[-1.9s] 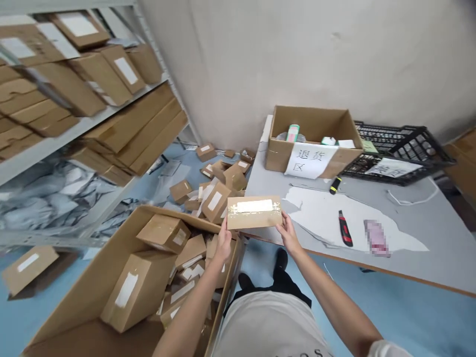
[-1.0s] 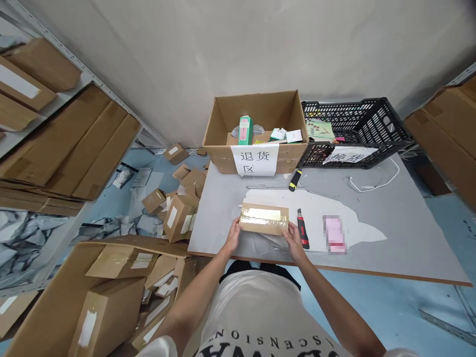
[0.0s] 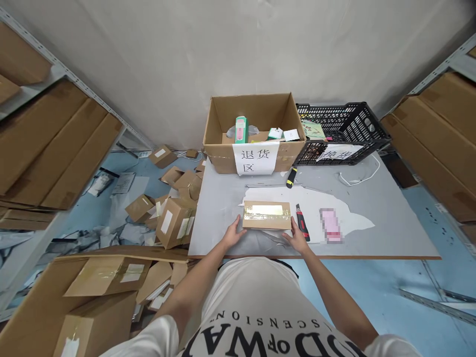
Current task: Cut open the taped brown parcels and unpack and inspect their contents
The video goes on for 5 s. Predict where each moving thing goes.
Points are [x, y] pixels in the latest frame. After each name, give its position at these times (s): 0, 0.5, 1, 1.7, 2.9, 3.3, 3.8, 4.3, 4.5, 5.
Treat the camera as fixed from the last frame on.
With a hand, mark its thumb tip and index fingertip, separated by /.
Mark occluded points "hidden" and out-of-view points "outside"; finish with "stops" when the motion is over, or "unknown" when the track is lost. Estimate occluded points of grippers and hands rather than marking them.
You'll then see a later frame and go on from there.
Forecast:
left hand: [247, 231]/[241, 215] [247, 225]/[247, 218] [246, 216]/[247, 210] [239, 223]/[240, 218] [243, 219]/[243, 213] [244, 215]/[244, 215] [245, 212]/[244, 215] [238, 217]/[241, 219] [242, 232]/[240, 221] [244, 228]/[246, 222]
right hand: [283, 234]/[289, 217] [285, 227]/[283, 224] [285, 215]/[283, 216] [290, 223]/[287, 219] [286, 220]/[285, 218] [285, 215]/[284, 217] [284, 213]/[284, 218] [293, 217]/[287, 217] [289, 233]/[290, 219] [285, 228]/[283, 224]

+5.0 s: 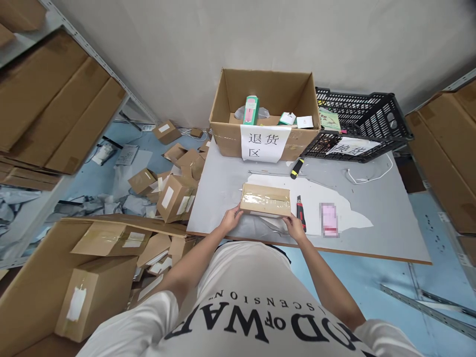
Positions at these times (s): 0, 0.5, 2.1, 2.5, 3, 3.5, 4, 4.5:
red and black utility knife: [300, 212] [300, 212] [300, 212] [300, 212] [300, 212] [300, 212] [308, 206] [306, 205]
left hand: [243, 212]/[246, 208] [244, 204]/[246, 206] [246, 214]/[247, 205] [247, 207]/[244, 193] [248, 211]/[243, 196] [247, 208]/[242, 196] [247, 210]/[241, 197] [253, 226]/[258, 213]
right hand: [284, 218]/[282, 214] [289, 204]/[287, 210] [282, 219]/[283, 208] [291, 205]/[289, 199] [288, 203]/[285, 204] [291, 205]/[285, 205] [295, 221]/[303, 212] [297, 218]/[303, 208]

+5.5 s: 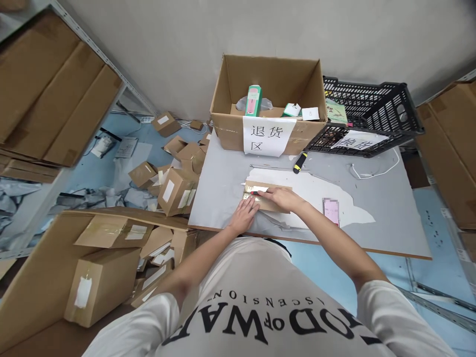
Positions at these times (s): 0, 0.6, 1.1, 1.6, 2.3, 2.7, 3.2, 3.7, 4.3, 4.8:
red and black utility knife: [265, 194] [261, 178] [277, 184] [310, 199] [325, 208] [322, 211] [315, 207] [314, 210] [312, 225] [320, 228]
left hand: [252, 218]/[259, 206] [249, 216]/[259, 206] [249, 217]/[258, 207] [249, 216]/[259, 206] [250, 217]/[259, 206] [259, 212]/[256, 186] stops
right hand: [271, 198]/[258, 193] [270, 198]/[258, 194] [286, 199]/[272, 198] [326, 206]/[301, 202] [327, 216]/[313, 205] [309, 218]/[309, 207] [307, 221]/[306, 209] [308, 225]/[306, 213] [306, 237]/[303, 224] [314, 235]/[313, 223]

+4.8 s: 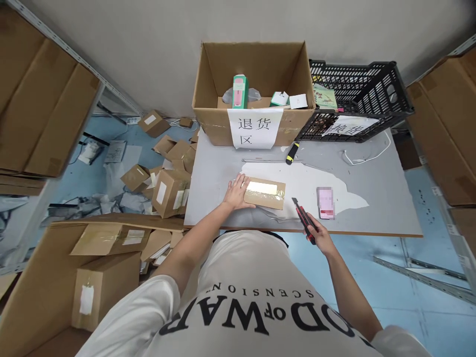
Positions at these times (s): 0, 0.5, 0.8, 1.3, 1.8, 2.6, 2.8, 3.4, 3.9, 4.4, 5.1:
small taped brown parcel: [263, 193] [263, 194] [262, 192] [259, 193] [259, 187] stops
red and black utility knife: [305, 221] [300, 197] [294, 197] [288, 204] [288, 204] [288, 204] [288, 204] [288, 204] [288, 204] [294, 201] [294, 200]
left hand: [256, 207]/[250, 179] [246, 206]/[250, 180] [248, 207]/[249, 178] [234, 176]/[238, 175] [225, 191]/[236, 190] [233, 187]/[240, 191] [233, 179]/[245, 182] [236, 195]/[253, 194] [234, 198]/[257, 199] [235, 198]/[232, 192] [248, 204]/[246, 172]
right hand: [308, 224]/[307, 213] [294, 207]/[296, 194] [293, 210]/[292, 196] [288, 195]/[280, 193] [283, 166]/[275, 172] [280, 173]/[279, 170] [281, 186]/[272, 184] [267, 165]/[259, 174] [260, 165]/[255, 175] [292, 187]/[297, 183] [295, 204]/[295, 195]

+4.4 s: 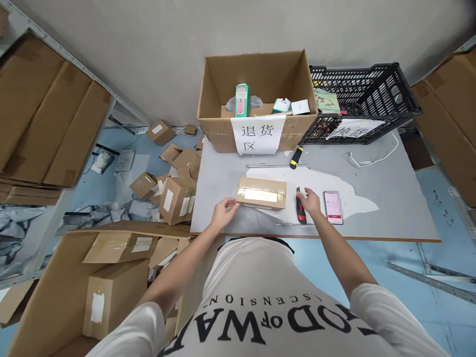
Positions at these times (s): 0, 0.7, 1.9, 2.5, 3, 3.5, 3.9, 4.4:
red and black utility knife: [300, 207] [301, 207] [298, 213] [299, 221] [305, 230] [305, 204] [302, 201] [294, 210]
left hand: [241, 205]/[237, 198] [254, 211]/[251, 179] [252, 209]/[250, 180] [251, 207]/[249, 179] [254, 208]/[250, 178] [256, 209]/[247, 180] [256, 210]/[247, 182] [260, 220]/[259, 198]
right hand: [297, 192]/[302, 188] [301, 210]/[301, 200] [302, 218]/[299, 208] [304, 228]/[300, 216] [308, 234]/[306, 222] [301, 213]/[305, 203] [297, 211]/[301, 201] [286, 193]/[290, 178]

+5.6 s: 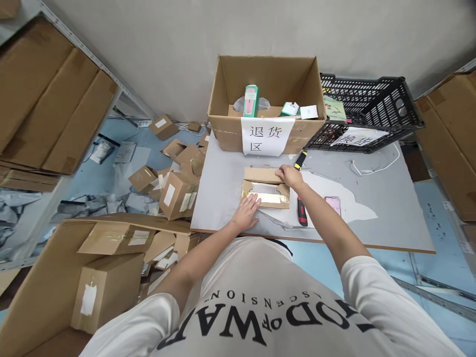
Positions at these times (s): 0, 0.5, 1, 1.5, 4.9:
left hand: [257, 221]/[261, 200] [244, 209]/[248, 183] [244, 205]/[247, 182] [244, 200]/[249, 184] [257, 216]/[243, 185]
right hand: [277, 173]/[280, 171] [271, 198]/[269, 187] [275, 205]/[273, 205] [275, 210]/[272, 207] [262, 194]/[264, 191]

